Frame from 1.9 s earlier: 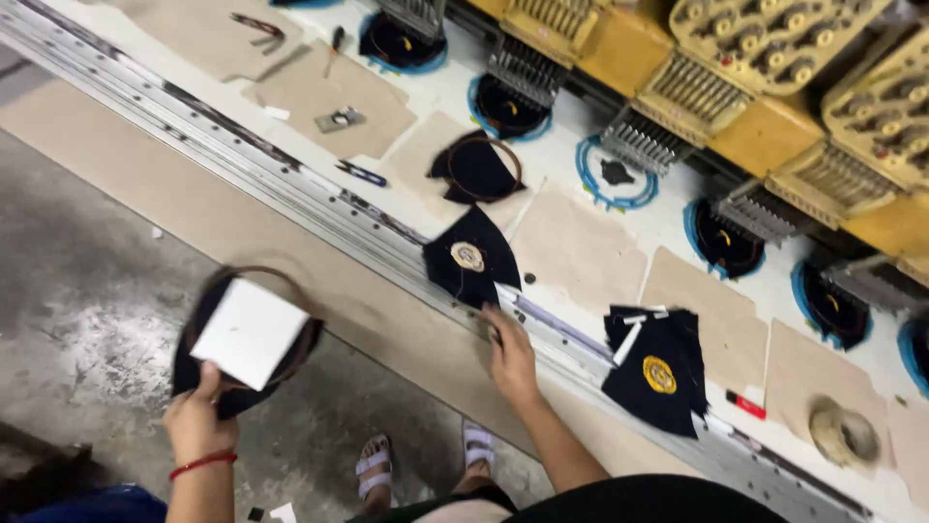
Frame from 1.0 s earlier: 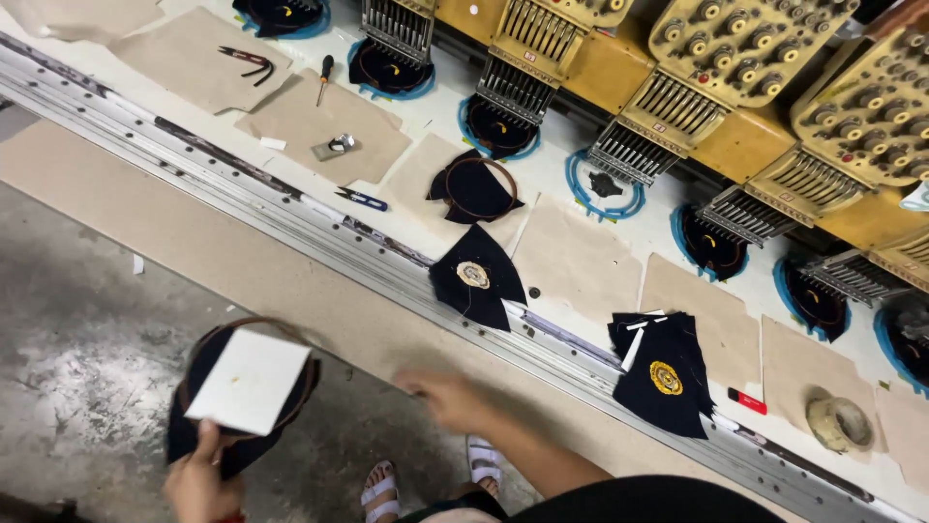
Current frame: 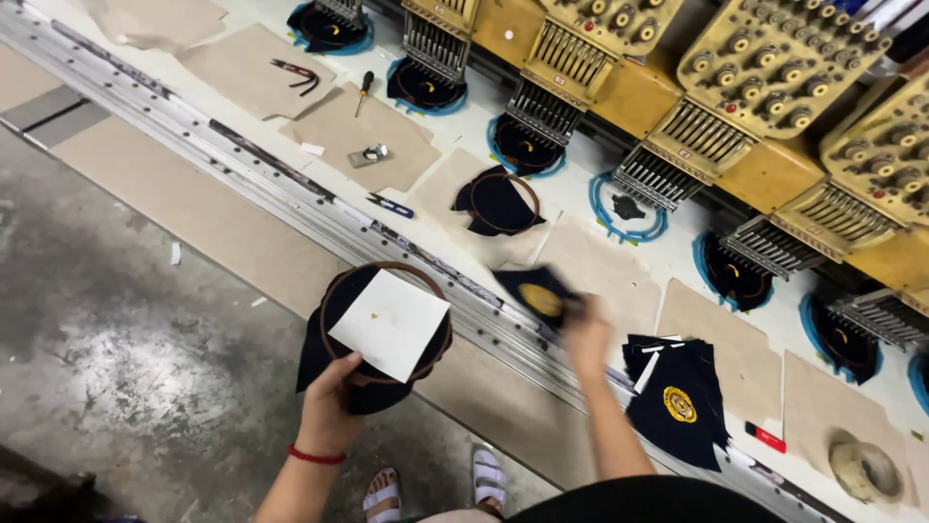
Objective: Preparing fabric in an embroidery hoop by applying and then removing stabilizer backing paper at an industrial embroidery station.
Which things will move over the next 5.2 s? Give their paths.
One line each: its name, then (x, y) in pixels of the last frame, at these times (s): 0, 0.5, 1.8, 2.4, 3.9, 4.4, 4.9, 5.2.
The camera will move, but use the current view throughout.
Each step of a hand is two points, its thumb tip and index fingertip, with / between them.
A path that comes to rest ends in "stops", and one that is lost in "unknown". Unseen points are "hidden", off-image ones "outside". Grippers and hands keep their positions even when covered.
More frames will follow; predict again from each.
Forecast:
brown embroidery hoop with navy fabric: (382, 330) (447, 362) (482, 426) (480, 424) (465, 392) (456, 379) stops
white stabilizer paper square: (389, 324) (454, 366) (492, 443) (485, 440) (465, 401) (463, 387) stops
navy fabric panel with gold emblem: (539, 298) (629, 373) (638, 380) stops
dark red thread snips: (575, 309) (644, 368) (530, 418) (532, 409) (514, 386) (549, 379) (531, 388) (526, 371)
left hand: (365, 369)/(362, 350) (424, 373)/(428, 355) (470, 431)/(477, 375) (464, 429)/(456, 361) (451, 398)/(427, 357) (427, 419)/(426, 372) (412, 384)/(439, 366) (414, 421)/(424, 393)
right hand: (577, 314)/(577, 301) (626, 375)/(633, 350) (527, 423)/(512, 409) (524, 415)/(503, 411) (498, 395)/(476, 383) (508, 383)/(529, 324) (512, 396)/(502, 358) (518, 378)/(499, 365)

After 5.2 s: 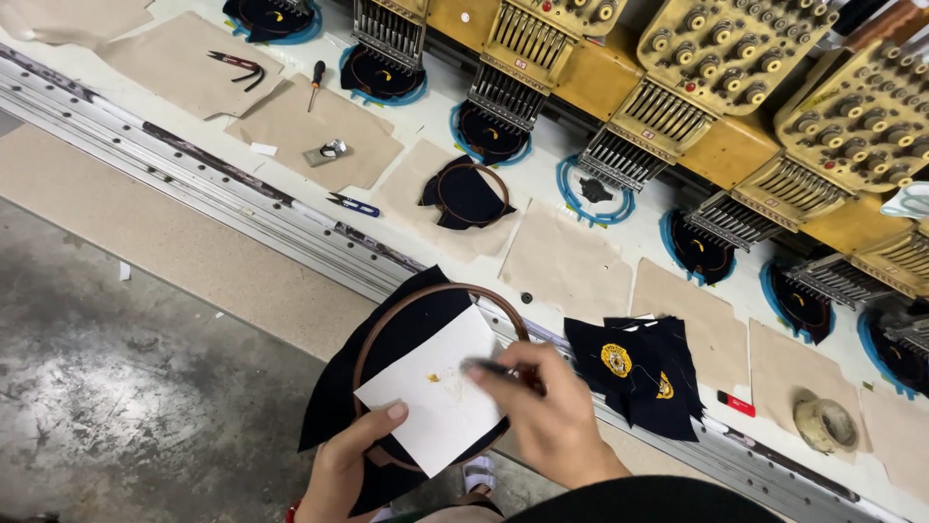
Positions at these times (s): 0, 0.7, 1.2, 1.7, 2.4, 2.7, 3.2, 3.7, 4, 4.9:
dark red thread snips: (505, 373) (501, 380) (505, 381) (499, 377) (504, 363) (491, 375) (492, 382) (496, 383) (502, 381) (504, 397)
left hand: (395, 432)/(402, 402) (402, 437)/(402, 402) (408, 463)/(409, 421) (412, 472)/(411, 421) (402, 428)/(402, 391) (395, 426)/(397, 384) (393, 416)/(393, 382) (394, 415)/(399, 382) (390, 425)/(397, 392) (392, 420)/(390, 380)
right hand: (498, 381)/(477, 370) (486, 390)/(470, 365) (491, 383)/(461, 381) (487, 385)/(459, 379) (488, 382)/(477, 375) (479, 384)/(455, 378) (480, 394)/(455, 387) (481, 395)/(462, 390) (485, 401)/(471, 389) (495, 405)/(467, 406)

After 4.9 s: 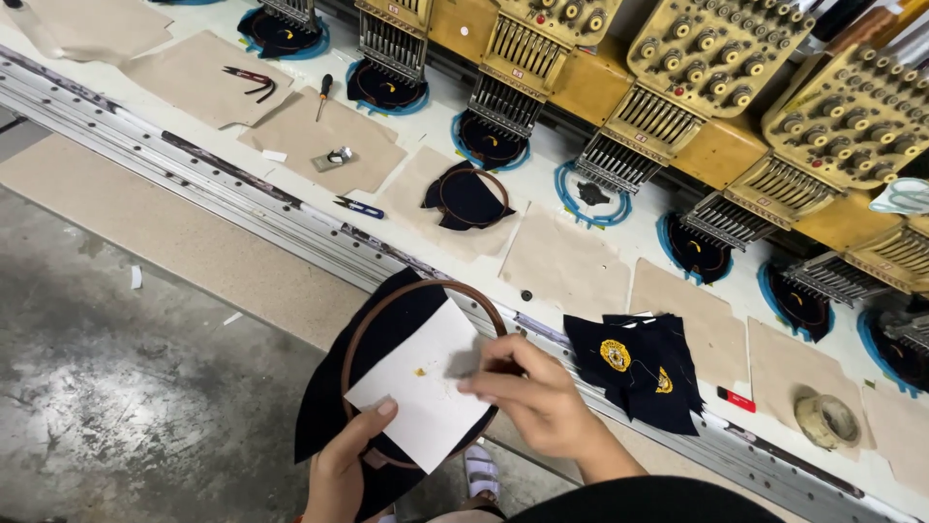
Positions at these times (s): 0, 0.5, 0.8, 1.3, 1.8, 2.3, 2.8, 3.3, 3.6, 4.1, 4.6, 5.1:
brown embroidery hoop with navy fabric: (418, 375) (419, 376) (416, 375) (412, 371) (409, 369) (405, 370) (407, 371) (410, 374) (410, 374) (409, 373) (408, 369) (397, 348)
white stabilizer paper square: (422, 385) (425, 386) (422, 384) (418, 378) (414, 378) (407, 380) (411, 382) (412, 386) (412, 385) (413, 384) (410, 379) (402, 359)
dark red thread snips: (496, 375) (490, 367) (484, 371) (478, 370) (478, 367) (481, 362) (490, 357) (475, 369) (480, 367) (477, 362) (469, 360) (487, 338)
left hand: (391, 403)/(390, 368) (393, 395)/(389, 356) (393, 395)/(387, 359) (388, 397)/(384, 361) (388, 401)/(392, 372) (374, 392)/(382, 362) (373, 388)/(378, 360) (377, 391)/(386, 372) (374, 409)/(382, 390) (376, 399)/(384, 384) (374, 381)/(388, 368) (369, 355)/(368, 333)
right hand: (488, 384)/(462, 383) (487, 375)/(463, 371) (470, 382)/(450, 370) (474, 372)/(443, 373) (464, 382)/(441, 370) (470, 373)/(448, 365) (474, 374)/(453, 370) (475, 369)/(442, 374) (481, 368)/(444, 377) (482, 364)/(439, 366) (482, 358)/(432, 362) (476, 349)/(451, 346)

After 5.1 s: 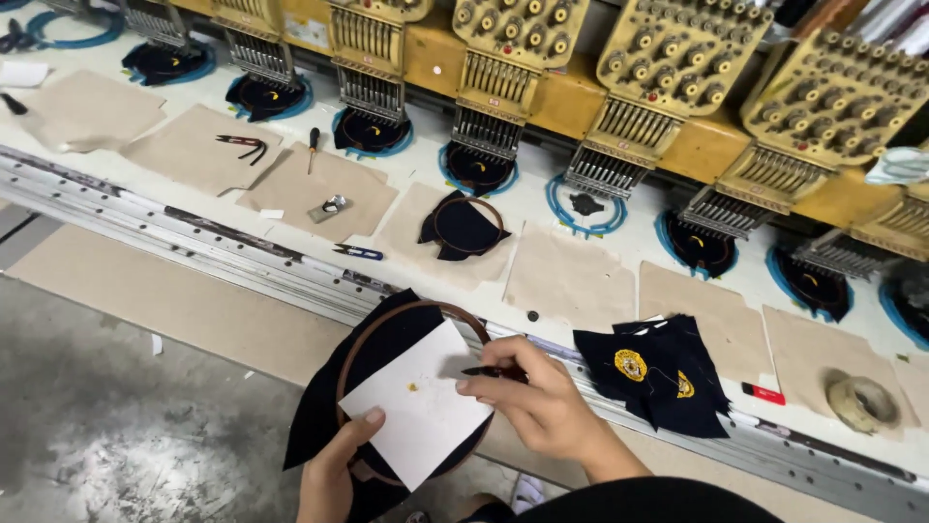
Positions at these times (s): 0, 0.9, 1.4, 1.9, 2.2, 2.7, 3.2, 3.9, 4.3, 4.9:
brown embroidery hoop with navy fabric: (409, 392) (419, 392) (374, 392) (396, 408) (397, 415) (399, 427) (400, 422) (401, 404) (282, 423) (433, 373)
white stabilizer paper square: (415, 402) (426, 400) (389, 392) (411, 414) (420, 405) (450, 416) (430, 416) (502, 363) (576, 425) (767, 361)
dark red thread snips: (493, 373) (504, 372) (493, 429) (450, 432) (461, 444) (497, 411) (492, 414) hidden hidden hidden
left hand: (382, 404)/(380, 380) (390, 400)/(398, 376) (360, 413)/(352, 385) (390, 467)/(371, 408) (419, 472)/(388, 440) (387, 451)/(376, 433) (386, 447)/(370, 443) (395, 421)/(379, 411) (313, 407)/(293, 397) (450, 462)/(451, 403)
right hand: (485, 385)/(460, 386) (496, 385)/(474, 375) (465, 443)/(454, 410) (408, 484)/(415, 398) (431, 445)/(419, 414) (455, 402)/(464, 406) (475, 378)/(464, 375) (523, 360)/(519, 344) (589, 401)/(589, 399) (705, 308)/(688, 314)

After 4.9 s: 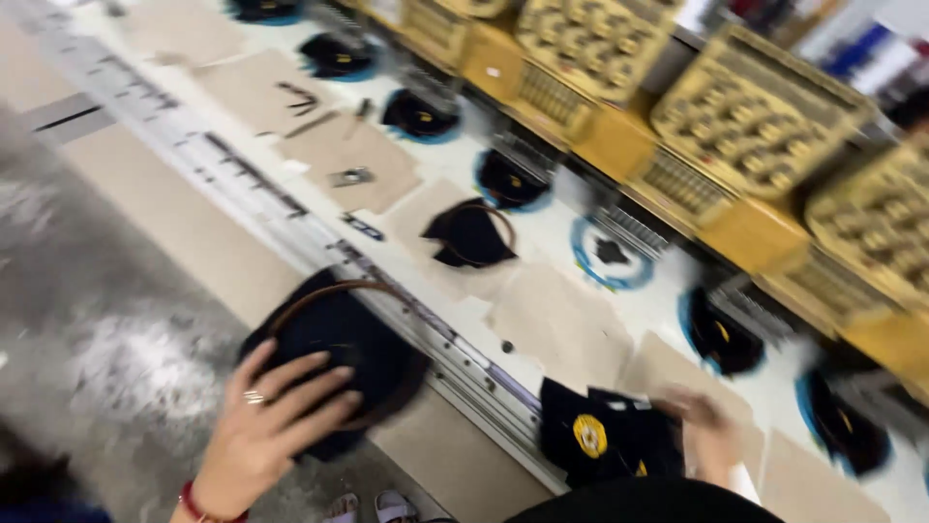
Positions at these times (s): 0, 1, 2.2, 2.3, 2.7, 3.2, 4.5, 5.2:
brown embroidery hoop with navy fabric: (341, 359) (38, 364) (85, 304) (90, 296) (101, 298) (78, 297) (56, 300) (77, 305)
dark red thread snips: hidden (182, 341) (120, 281) (116, 275) (133, 273) (97, 276) (103, 273) (87, 288)
left hand: (313, 453)/(351, 395) outside/(7, 379) (15, 323)/(62, 310) (23, 319)/(67, 305) (44, 318)/(70, 315) (8, 320)/(57, 303) outside/(33, 305) (0, 327)/(55, 310)
right hand: (692, 398)/(674, 398) (149, 339)/(138, 291) (101, 302)/(49, 287) (100, 302)/(47, 282) (111, 294)/(64, 273) (84, 301)/(17, 286) (92, 291)/(54, 275) (76, 308)/(18, 297)

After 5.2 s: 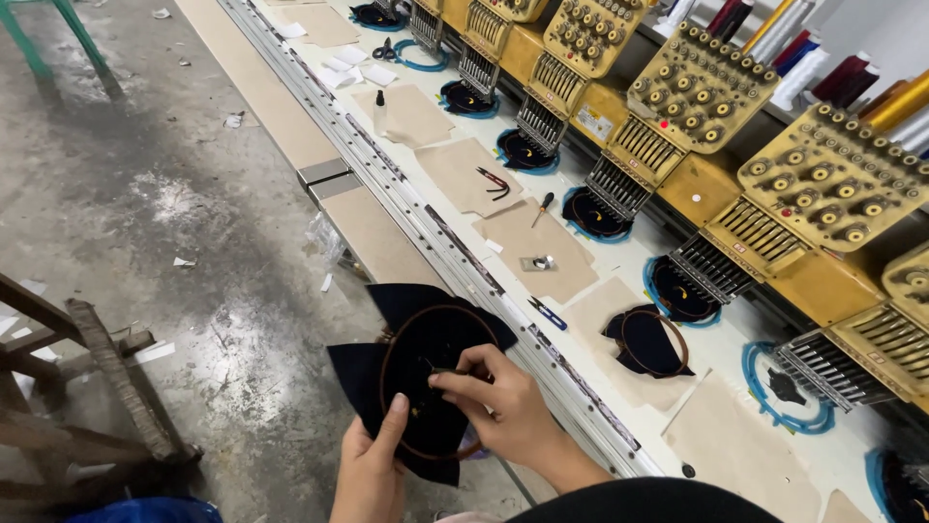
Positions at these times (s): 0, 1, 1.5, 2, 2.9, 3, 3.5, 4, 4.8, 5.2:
brown embroidery hoop with navy fabric: (438, 382) (444, 388) (442, 388) (442, 383) (433, 377) (433, 378) (432, 378) (436, 374) (439, 374) (426, 355)
left hand: (399, 395)/(409, 379) (401, 393)/(415, 378) (399, 392)/(412, 376) (397, 393)/(410, 377) (390, 390)/(401, 372) (388, 389)/(400, 371) (387, 391)/(399, 373) (395, 393)/(401, 372) (410, 392)/(415, 376) (402, 392)/(398, 363)
right hand: (453, 389)/(431, 376) (466, 389)/(447, 379) (457, 394)/(435, 386) (457, 392)/(434, 382) (455, 387)/(440, 365) (445, 395)/(430, 372) (445, 396)/(426, 377) (441, 392)/(445, 346) (453, 377)/(445, 371) (460, 391)/(446, 375)

